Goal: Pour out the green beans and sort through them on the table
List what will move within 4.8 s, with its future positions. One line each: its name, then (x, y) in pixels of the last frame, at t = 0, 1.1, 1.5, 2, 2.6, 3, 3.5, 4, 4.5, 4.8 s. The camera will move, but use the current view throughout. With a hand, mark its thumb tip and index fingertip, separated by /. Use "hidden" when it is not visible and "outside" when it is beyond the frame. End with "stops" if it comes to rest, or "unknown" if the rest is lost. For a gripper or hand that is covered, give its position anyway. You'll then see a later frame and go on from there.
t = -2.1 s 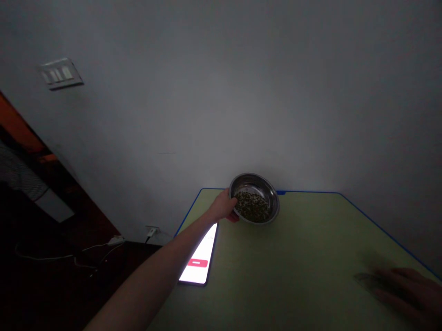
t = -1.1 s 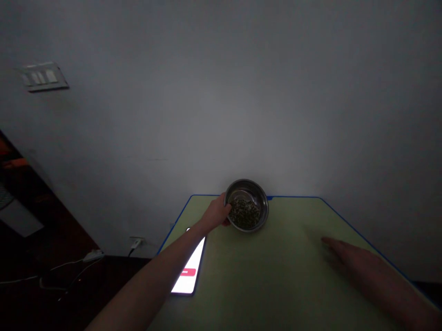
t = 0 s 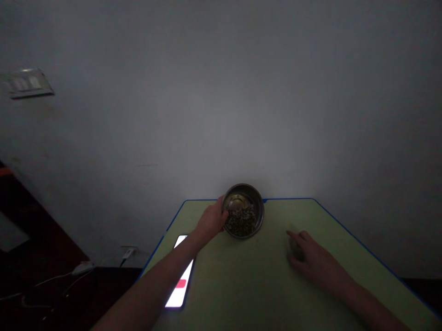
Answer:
stainless steel bowl: (243, 211) (246, 212) (246, 211) (246, 210) (248, 208) (249, 209) stops
green beans: (242, 221) (246, 224) (247, 231) (247, 232) (248, 231) (248, 233) (248, 232) (249, 236) (249, 240) (249, 240)
left hand: (225, 210)/(228, 198) (228, 208)/(230, 197) (227, 207)/(230, 196) (228, 205)/(230, 194) stops
right hand: (291, 254)/(285, 232) (296, 237)/(288, 227) (297, 235)/(291, 226) (296, 235)/(290, 229) (296, 235)/(290, 231) (296, 236)/(290, 231) stops

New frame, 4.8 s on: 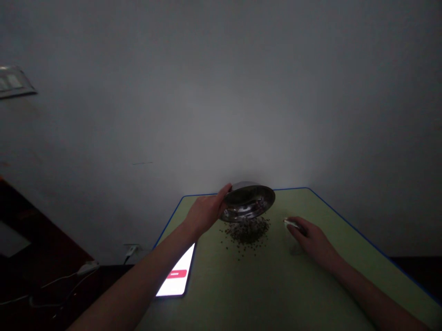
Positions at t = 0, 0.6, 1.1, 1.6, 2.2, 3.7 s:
stainless steel bowl: (247, 202) (232, 197) (202, 200) (198, 206) (199, 207) (182, 230)
clear plastic scraper card: (293, 235) (293, 236) (294, 228) (281, 218) (249, 222) (258, 226)
left hand: (224, 202)/(229, 186) (209, 201)/(211, 185) (186, 205)/(187, 204) (188, 211)/(187, 213) (179, 211)/(178, 213) (156, 231)/(155, 228)
right hand: (288, 225)/(283, 221) (287, 225)/(286, 225) (291, 219)/(294, 224) (285, 216)/(281, 213) (251, 219)/(246, 221) (264, 223)/(258, 223)

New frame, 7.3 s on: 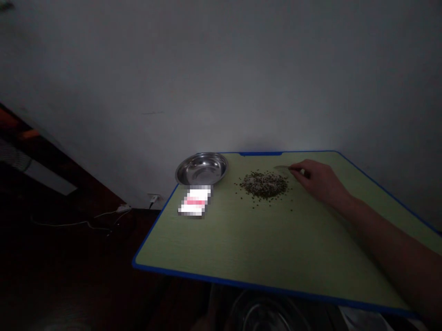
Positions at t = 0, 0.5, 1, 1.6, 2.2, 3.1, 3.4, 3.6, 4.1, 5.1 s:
green beans: (264, 185) (264, 185) (264, 185) (257, 185) (257, 183) (253, 189) (256, 189) (258, 193) (265, 184) (267, 183)
clear plastic scraper card: (285, 171) (285, 171) (277, 172) (257, 179) (266, 198) (236, 182) (236, 184) (246, 186) (246, 190) (246, 199)
right hand: (293, 171)/(287, 171) (293, 171)/(288, 171) (284, 171)/(279, 171) (263, 177)/(258, 178) (267, 198)/(264, 201) (241, 176)/(238, 180) (239, 180)/(237, 185) (257, 182)/(251, 189) (232, 185)/(225, 190) (247, 200)/(242, 203)

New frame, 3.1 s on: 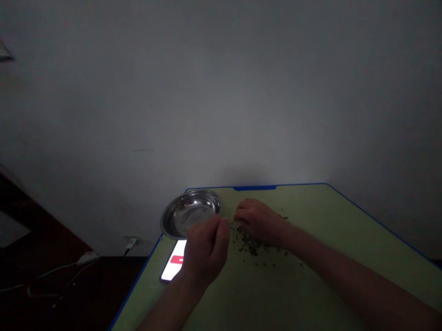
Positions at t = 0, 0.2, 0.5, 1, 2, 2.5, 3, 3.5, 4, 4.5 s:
green beans: (257, 239) (261, 237) (263, 241) (270, 231) (271, 227) (267, 235) (267, 235) (269, 235) (265, 235) (264, 233)
clear plastic scraper card: (236, 227) (236, 229) (248, 231) (248, 237) (249, 251) (250, 199) (257, 207) (265, 218) (271, 226) (268, 248)
left hand: (224, 221)/(221, 244) (225, 223)/(221, 245) (225, 223)/(219, 245) (218, 219)/(214, 241) (242, 231)/(235, 251) (242, 256)/(238, 266) (244, 266)/(240, 272) (242, 257)/(238, 268) stops
right hand: (241, 219)/(238, 224) (239, 223)/(237, 230) (259, 226)/(254, 235) (231, 231)/(223, 238) (251, 252)/(246, 257) (259, 203)/(254, 204) unknown

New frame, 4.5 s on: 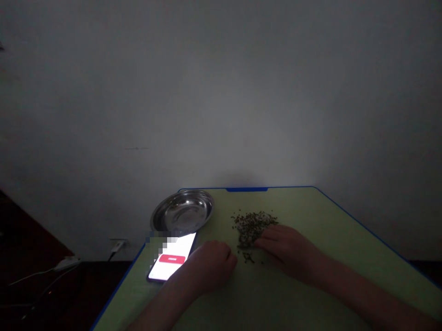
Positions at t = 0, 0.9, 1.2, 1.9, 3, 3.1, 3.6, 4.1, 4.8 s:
green beans: (253, 232) (252, 230) (256, 233) (252, 241) (253, 242) (252, 244) (252, 243) (256, 239) (258, 237)
clear plastic scraper card: (257, 246) (257, 221) (260, 216) (236, 230) (235, 223) (229, 227) (241, 232) (250, 242) (237, 213)
left hand: (230, 254)/(226, 269) (231, 254)/(227, 269) (231, 254)/(226, 271) (227, 265)/(219, 278) stops
right hand: (266, 248)/(255, 248) (266, 225)/(257, 223) (264, 213)/(257, 213) (246, 227)/(237, 233) (244, 217)/(236, 222) (239, 221)/(231, 226) (250, 228)/(241, 235) (263, 233)/(250, 241) (242, 209)/(238, 211)

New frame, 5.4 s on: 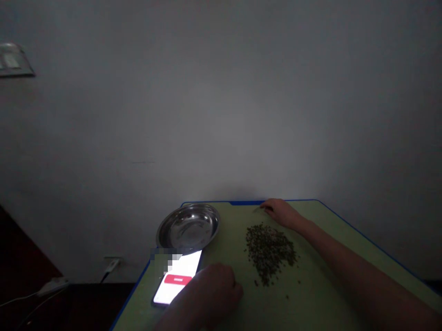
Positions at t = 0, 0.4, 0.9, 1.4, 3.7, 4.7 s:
clear plastic scraper card: (260, 210) (263, 233) (271, 238) (271, 260) (240, 221) (249, 207)
right hand: (265, 210)/(259, 209) (270, 232)/(263, 237) (277, 241)/(268, 244) (276, 259)/(269, 264) (238, 216)/(234, 214) (249, 210)/(248, 204)

